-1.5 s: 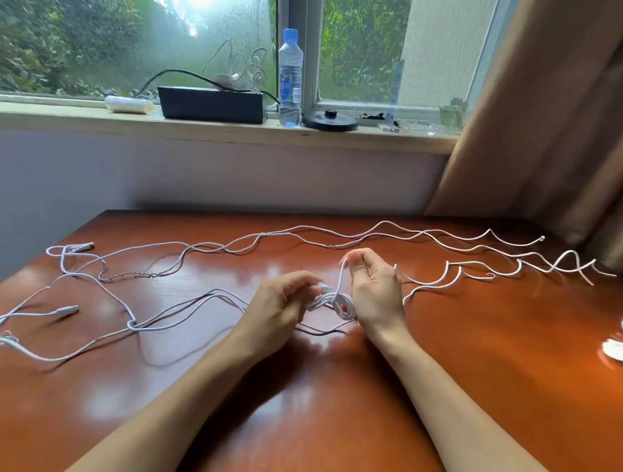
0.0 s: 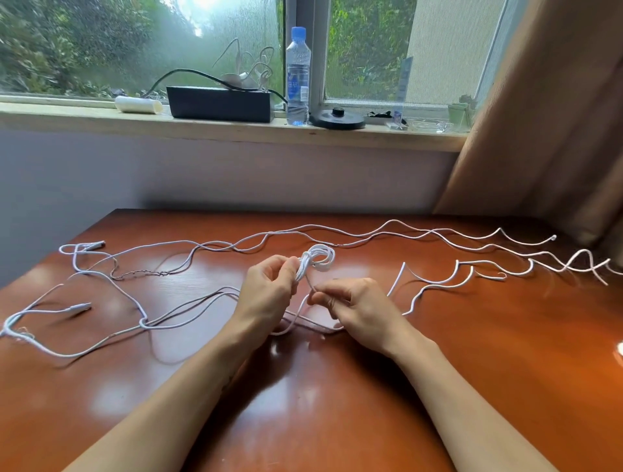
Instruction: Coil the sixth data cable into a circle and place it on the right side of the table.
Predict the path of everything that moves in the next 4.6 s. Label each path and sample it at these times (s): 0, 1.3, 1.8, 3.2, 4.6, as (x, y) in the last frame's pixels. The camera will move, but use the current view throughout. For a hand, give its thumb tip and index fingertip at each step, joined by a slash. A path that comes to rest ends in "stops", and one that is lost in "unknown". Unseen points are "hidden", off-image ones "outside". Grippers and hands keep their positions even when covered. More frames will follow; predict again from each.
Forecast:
white data cable: (306, 262) (320, 287) (331, 305) (312, 267) (312, 266)
left hand: (295, 258)/(301, 277) (312, 280)/(308, 289) (314, 298)/(322, 301) (307, 267)/(305, 285) (306, 267)/(303, 273)
right hand: (313, 295)/(312, 303) (331, 268)/(337, 270) (336, 276)/(336, 276) (328, 288)/(327, 291) (331, 269)/(321, 273)

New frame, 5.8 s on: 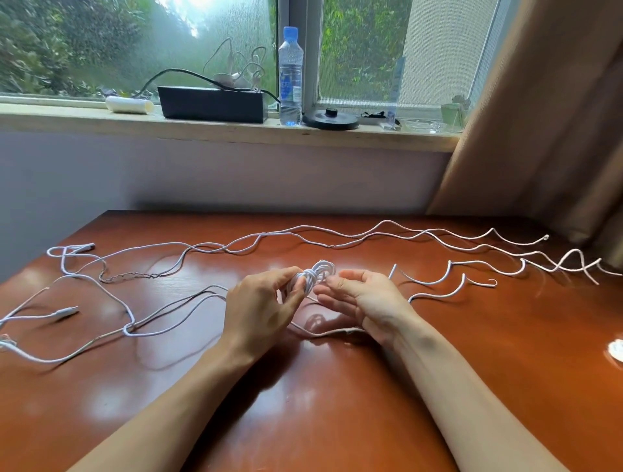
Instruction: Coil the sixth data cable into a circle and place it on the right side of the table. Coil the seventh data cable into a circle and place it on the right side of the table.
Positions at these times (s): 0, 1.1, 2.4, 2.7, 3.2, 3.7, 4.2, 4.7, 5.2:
white data cable: (311, 276) (312, 281) (330, 280) (371, 291) (498, 317) (594, 356) outside outside outside
left hand: (303, 277)/(292, 288) (302, 279)/(310, 279) (322, 298)/(321, 270) (369, 309)/(366, 282) (506, 337)/(503, 311) (614, 378)/(607, 345) outside outside outside/(621, 339)
right hand: (325, 279)/(332, 275) (323, 281)/(327, 276) (341, 285)/(352, 283) (390, 300)/(406, 303) (534, 333)/(548, 343) outside outside outside outside

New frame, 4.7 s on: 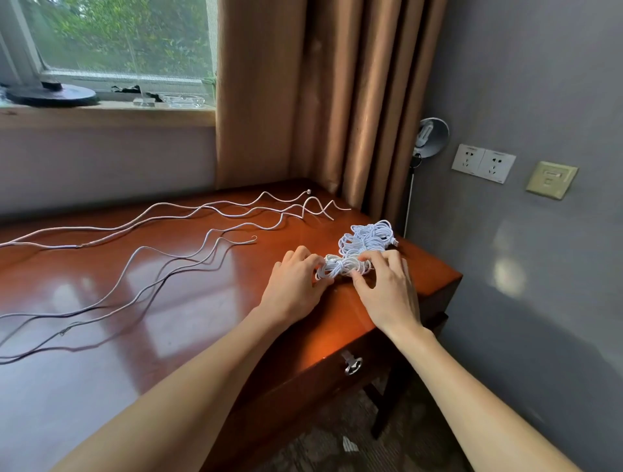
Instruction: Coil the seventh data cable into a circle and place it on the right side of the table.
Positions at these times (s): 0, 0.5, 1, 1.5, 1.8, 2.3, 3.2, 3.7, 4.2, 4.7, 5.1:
white data cable with frayed sheath: (68, 328) (68, 328) (68, 328) (68, 328) (68, 328) outside outside outside outside outside outside
left hand: (332, 275)/(324, 260) (319, 282)/(315, 256) (255, 281)/(252, 256) (166, 281)/(168, 270) (165, 281)/(168, 278) (161, 282)/(168, 272) (141, 303)/(145, 312) (73, 267)/(94, 281) (9, 259)/(18, 274) (18, 284)/(2, 304) (6, 281)/outside
right hand: (354, 272)/(360, 259) (349, 275)/(356, 251) (299, 277)/(298, 252) (230, 276)/(228, 250) (220, 257)/(208, 237) (214, 267)/(213, 267) (151, 266)/(154, 263) (130, 250)/(126, 248) (77, 251)/(96, 267) (64, 255)/(68, 258) (74, 253)/(56, 252)

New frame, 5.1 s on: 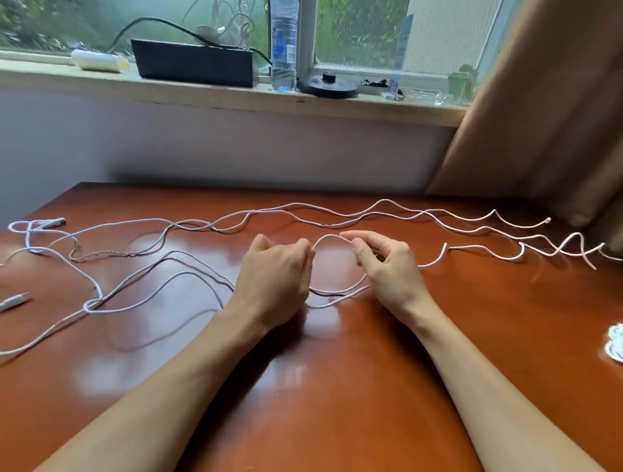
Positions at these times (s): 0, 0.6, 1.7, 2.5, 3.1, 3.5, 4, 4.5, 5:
white data cable with frayed sheath: (219, 281) (281, 314) (295, 324) (298, 332) (302, 331) (313, 317) (323, 299) (333, 312) (342, 289)
left hand: (308, 251)/(302, 266) (272, 226)/(287, 240) (265, 213)/(288, 228) (255, 212)/(282, 207) (269, 215)/(295, 230) (293, 230)/(308, 248) (302, 236)/(310, 257) (300, 238)/(277, 266) (283, 227)/(283, 280)
right hand: (355, 241)/(341, 236) (366, 234)/(355, 223) (343, 247)/(352, 251) (305, 298)/(312, 296) (315, 270)/(306, 257) (323, 257)/(320, 239) (335, 240)/(340, 219) (333, 243)/(342, 237) (336, 246)/(333, 256)

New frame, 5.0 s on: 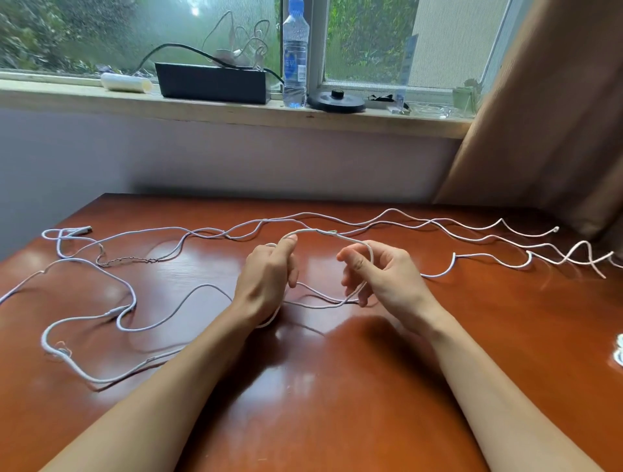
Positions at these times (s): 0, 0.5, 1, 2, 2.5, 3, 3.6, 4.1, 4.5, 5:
white data cable with frayed sheath: (350, 295) (326, 228) (316, 249) (297, 276) (304, 262) (296, 255) (300, 257) (287, 258) (264, 251) (248, 240)
left hand: (295, 235)/(294, 285) (286, 238)/(289, 277) (271, 227)/(277, 241) (278, 218)/(298, 216) (302, 232)/(317, 233) (312, 264)/(322, 263) (322, 260)/(318, 300) (292, 242)/(302, 286) (265, 232)/(279, 256) (242, 225)/(267, 218)
right hand: (344, 253)/(341, 262) (366, 237)/(358, 236) (350, 259)/(363, 262) (324, 277)/(322, 267) (339, 258)/(336, 240) (346, 252)/(341, 240) (344, 250)/(353, 237) (339, 262)/(343, 247) (330, 282)/(334, 273) (321, 300)/(321, 289)

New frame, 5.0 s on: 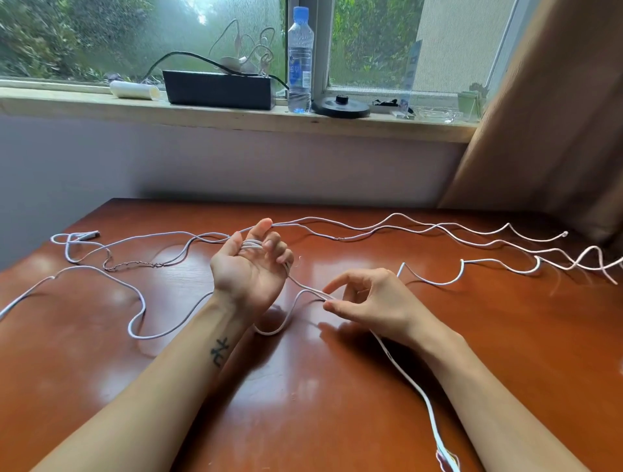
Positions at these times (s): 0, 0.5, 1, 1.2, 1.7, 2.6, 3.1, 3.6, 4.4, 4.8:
white data cable with frayed sheath: (253, 245) (264, 252) (269, 242) (273, 246) (292, 253) (307, 247) (281, 255) (260, 249) (298, 271) (314, 278)
left hand: (246, 230)/(272, 223) (250, 218)/(278, 214) (290, 231)/(304, 227) (297, 236)/(309, 229) (324, 251)/(331, 272) (316, 250)/(325, 302) (287, 234)/(306, 273) (260, 231)/(270, 238) (293, 236)/(322, 245) (281, 218)/(350, 265)
right hand: (325, 306)/(325, 295) (327, 290)/(322, 270) (336, 280)/(334, 265) (342, 277)/(334, 267) (347, 259)/(356, 242) (360, 245)/(360, 237) (347, 257)/(353, 260) (330, 285)/(335, 287) (348, 276)/(331, 263) (344, 257)/(340, 237)

